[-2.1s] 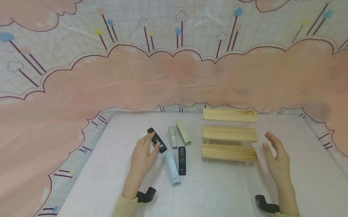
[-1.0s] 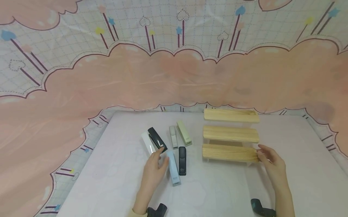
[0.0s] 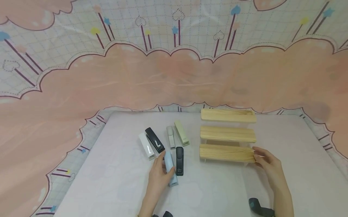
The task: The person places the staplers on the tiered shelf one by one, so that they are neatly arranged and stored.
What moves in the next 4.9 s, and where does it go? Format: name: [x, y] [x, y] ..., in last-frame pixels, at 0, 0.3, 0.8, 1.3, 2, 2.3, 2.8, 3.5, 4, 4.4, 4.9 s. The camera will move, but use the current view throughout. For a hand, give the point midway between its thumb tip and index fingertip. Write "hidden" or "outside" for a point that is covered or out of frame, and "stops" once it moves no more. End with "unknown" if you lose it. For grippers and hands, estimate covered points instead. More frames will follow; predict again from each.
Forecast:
light blue stapler: [171, 167] [170, 167] [170, 166] [167, 163] [168, 154] [171, 150] [181, 143] [197, 132] [209, 122] [221, 117] [234, 115]
left hand: [166, 159] [167, 159] [166, 159] [164, 158] [167, 150] [171, 146] [179, 140] [196, 130] [207, 120] [219, 115] [233, 113]

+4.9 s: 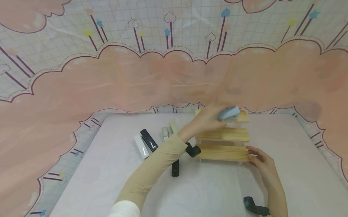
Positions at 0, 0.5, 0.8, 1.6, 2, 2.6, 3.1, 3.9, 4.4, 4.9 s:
light blue stapler: [227, 115] [239, 112] [241, 111] [242, 112] [242, 112] stops
left hand: [226, 113] [239, 111] [242, 110] [243, 109] [243, 109] [240, 105] [233, 105] [210, 123] [191, 135] [178, 146]

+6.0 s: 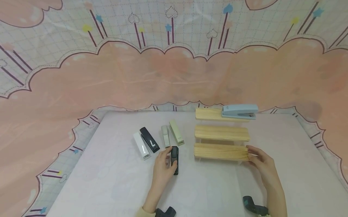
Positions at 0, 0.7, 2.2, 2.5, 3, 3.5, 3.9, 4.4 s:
matte black stapler: [175, 160] [174, 158] [175, 155] [173, 155] [174, 151] [178, 143] [181, 134] [189, 124]
left hand: [171, 154] [171, 156] [171, 154] [169, 153] [169, 150] [173, 141] [176, 132] [182, 123]

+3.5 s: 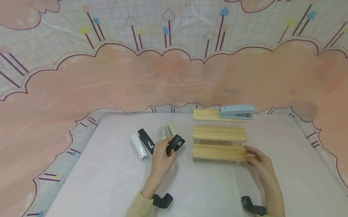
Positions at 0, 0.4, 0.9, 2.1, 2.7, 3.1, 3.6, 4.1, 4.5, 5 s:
matte black stapler: [175, 145] [178, 137] [185, 127] [197, 111] [205, 109] stops
left hand: [170, 143] [174, 134] [180, 125] [190, 108] [199, 106] [200, 106] [199, 108] [204, 105] [200, 105] [186, 111]

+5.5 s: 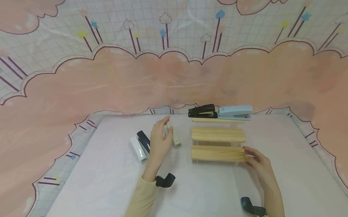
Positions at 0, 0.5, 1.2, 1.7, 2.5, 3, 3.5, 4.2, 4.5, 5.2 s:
white stapler: [138, 148] [138, 148] [138, 148] [138, 148] [136, 147] [135, 147] [133, 149] [131, 147] [133, 144] [144, 144]
left hand: [167, 122] [152, 131] [133, 138] [130, 142] [133, 144] [132, 144] [130, 146] [128, 144] [130, 143] [145, 140]

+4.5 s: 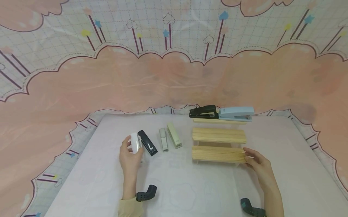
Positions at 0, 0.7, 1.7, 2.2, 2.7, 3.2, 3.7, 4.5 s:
white stapler: [135, 143] [149, 141] [166, 136] [181, 135] [195, 135] [208, 131] [221, 129] [237, 131]
left hand: [131, 142] [146, 140] [162, 136] [179, 135] [192, 134] [205, 130] [217, 129] [230, 130]

